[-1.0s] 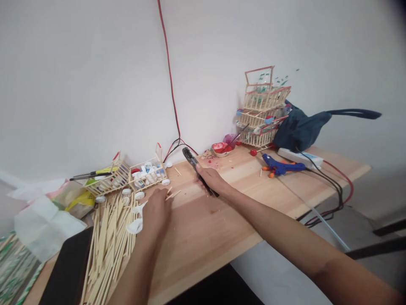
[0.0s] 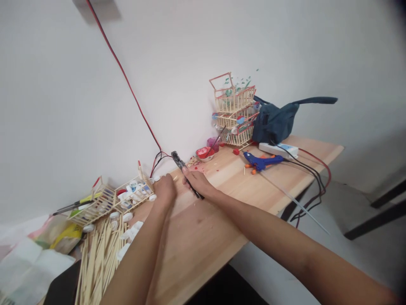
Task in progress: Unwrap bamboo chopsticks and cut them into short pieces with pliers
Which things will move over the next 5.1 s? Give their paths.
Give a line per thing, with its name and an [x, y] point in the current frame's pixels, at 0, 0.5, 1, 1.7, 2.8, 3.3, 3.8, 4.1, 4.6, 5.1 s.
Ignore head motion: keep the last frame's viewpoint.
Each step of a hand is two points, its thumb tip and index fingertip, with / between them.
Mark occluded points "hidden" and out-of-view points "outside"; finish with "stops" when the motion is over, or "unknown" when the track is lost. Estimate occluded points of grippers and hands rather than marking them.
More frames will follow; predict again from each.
short bamboo piece: [175, 179] [157, 214] [160, 208] [164, 199] [163, 209] stops
short bamboo piece: [154, 203] [153, 211] [140, 211] [160, 200] [160, 212] stops
left hand: [169, 183]/[170, 181] [148, 219]/[153, 220] [150, 217]/[149, 209] [167, 206]/[169, 204] unknown
right hand: [183, 167]/[184, 184] [182, 171]/[183, 187] [184, 168]/[185, 185] [185, 166]/[185, 183] [189, 162]/[187, 180] [191, 162]/[188, 179] [189, 163]/[187, 181] [189, 163]/[187, 181] stops

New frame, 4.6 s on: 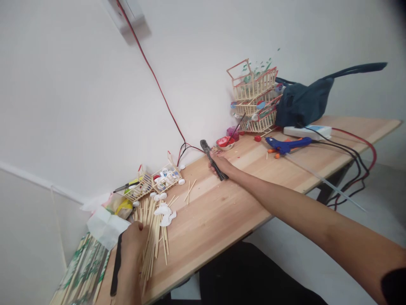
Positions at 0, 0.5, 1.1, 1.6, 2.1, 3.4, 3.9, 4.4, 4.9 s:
black cutting pliers: [212, 159] [211, 159] [210, 159] [210, 159] [210, 159] [197, 158] [193, 173] [192, 177] [193, 177]
bamboo chopstick: hidden [142, 201] [156, 196] [161, 206] [167, 198] [200, 178] [201, 186] [199, 188] [199, 189]
left hand: [146, 226]/[146, 232] [154, 209]/[151, 210] [167, 207]/[165, 211] [161, 221]/[160, 228] [172, 206]/[173, 212] [206, 182]/[208, 184] [204, 186]/[204, 193] [201, 187]/[203, 188] [201, 188]/[203, 187]
right hand: [210, 150]/[210, 166] [209, 151]/[209, 167] [208, 152]/[209, 167] [208, 151]/[209, 167] [208, 152]/[209, 167] [198, 172]/[203, 173] [197, 180]/[199, 182] stops

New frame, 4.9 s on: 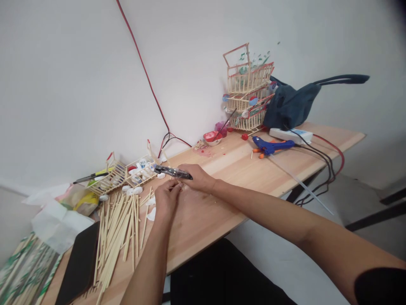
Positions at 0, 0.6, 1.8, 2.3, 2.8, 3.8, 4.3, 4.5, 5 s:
black cutting pliers: [173, 172] [172, 171] [188, 158] [186, 157] [174, 163] [184, 169] [184, 170] stops
bamboo chopstick: [179, 186] [179, 184] [184, 172] [183, 172] [180, 186] [168, 176] [169, 179] stops
short bamboo piece: hidden hidden [184, 177] [184, 177] [182, 191] [168, 192] [167, 194] stops
left hand: [181, 184]/[183, 183] [182, 184]/[184, 187] [191, 185]/[183, 175] [187, 180]/[177, 179] [182, 180]/[177, 179] [172, 187]/[174, 181] [171, 190]/[175, 183] stops
right hand: [178, 179]/[179, 180] [176, 178]/[179, 180] [181, 166]/[187, 170] [180, 168]/[185, 172] [175, 177]/[181, 180] [182, 171]/[188, 181] [183, 173]/[191, 184] stops

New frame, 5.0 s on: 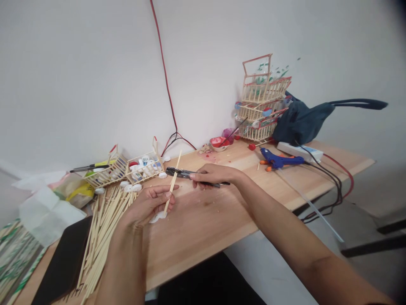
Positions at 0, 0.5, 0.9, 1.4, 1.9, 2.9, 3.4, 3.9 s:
black cutting pliers: [189, 175] [187, 175] [184, 177] [179, 179] [177, 180] [175, 187] [178, 179] [182, 174]
bamboo chopstick: [173, 183] [174, 184] [171, 186] [169, 188] [163, 190] [158, 201] [157, 212] [156, 193]
short bamboo piece: [169, 198] [169, 198] [167, 201] [166, 204] [158, 206] [152, 220] [152, 219] [154, 196]
left hand: [174, 195]/[178, 188] [174, 196]/[178, 190] [173, 197]/[176, 192] [172, 198]/[174, 197] [166, 200]/[168, 199] [163, 211]/[164, 209] [162, 210]/[163, 208] [160, 189]/[161, 195]
right hand: [190, 178]/[196, 189] [189, 183]/[200, 188] [184, 183]/[201, 188] [181, 182]/[196, 188] [178, 190]/[190, 189] [175, 195]/[191, 197] [177, 188]/[192, 188] [181, 182]/[194, 183]

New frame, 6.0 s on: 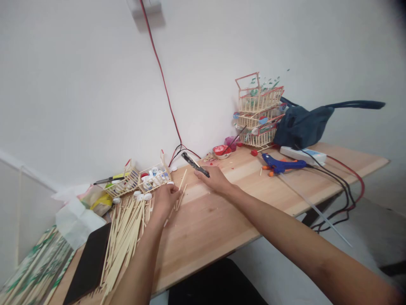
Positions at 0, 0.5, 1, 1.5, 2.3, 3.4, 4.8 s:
black cutting pliers: [195, 165] [194, 165] [200, 159] [198, 163] [189, 171] [203, 164] [188, 183]
bamboo chopstick: [178, 191] [179, 186] [172, 176] [172, 187] [198, 194] [200, 184] [174, 193]
short bamboo piece: [178, 198] [178, 197] [179, 197] [180, 195] [202, 202] [201, 190] [172, 208]
left hand: [180, 192]/[179, 197] [178, 192]/[180, 195] [180, 191]/[181, 190] [182, 197]/[184, 197] [205, 195]/[203, 195] [207, 203]/[206, 201] [178, 197]/[180, 201]
right hand: [194, 172]/[202, 179] [194, 172]/[203, 179] [197, 166]/[206, 175] [196, 169]/[203, 177] [191, 186]/[196, 186] [196, 172]/[201, 176] [187, 193]/[197, 198]

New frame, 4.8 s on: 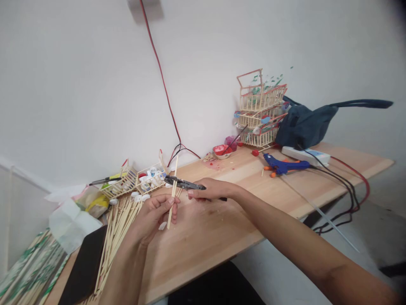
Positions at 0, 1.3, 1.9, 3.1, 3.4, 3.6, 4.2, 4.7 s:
black cutting pliers: [187, 185] [183, 197] [177, 210] [174, 216] [174, 218] [176, 207] [205, 172] [213, 160]
bamboo chopstick: [173, 195] [169, 210] [166, 226] [157, 247] [156, 249] [152, 256] [174, 194] hidden
short bamboo piece: [171, 212] [167, 228] [165, 245] [156, 259] [156, 261] [152, 262] hidden hidden
left hand: [177, 200]/[179, 203] [177, 213]/[174, 221] [172, 231]/[174, 239] [163, 241]/[165, 247] [163, 242]/[164, 249] [155, 241]/[160, 245] [174, 199]/[173, 209] [177, 189]/[180, 192]
right hand: [187, 195]/[197, 201] [184, 206]/[201, 206] [179, 221]/[194, 214] [174, 228]/[194, 223] [173, 229]/[194, 223] [175, 218]/[195, 217] [202, 169]/[204, 185] [214, 157]/[208, 174]

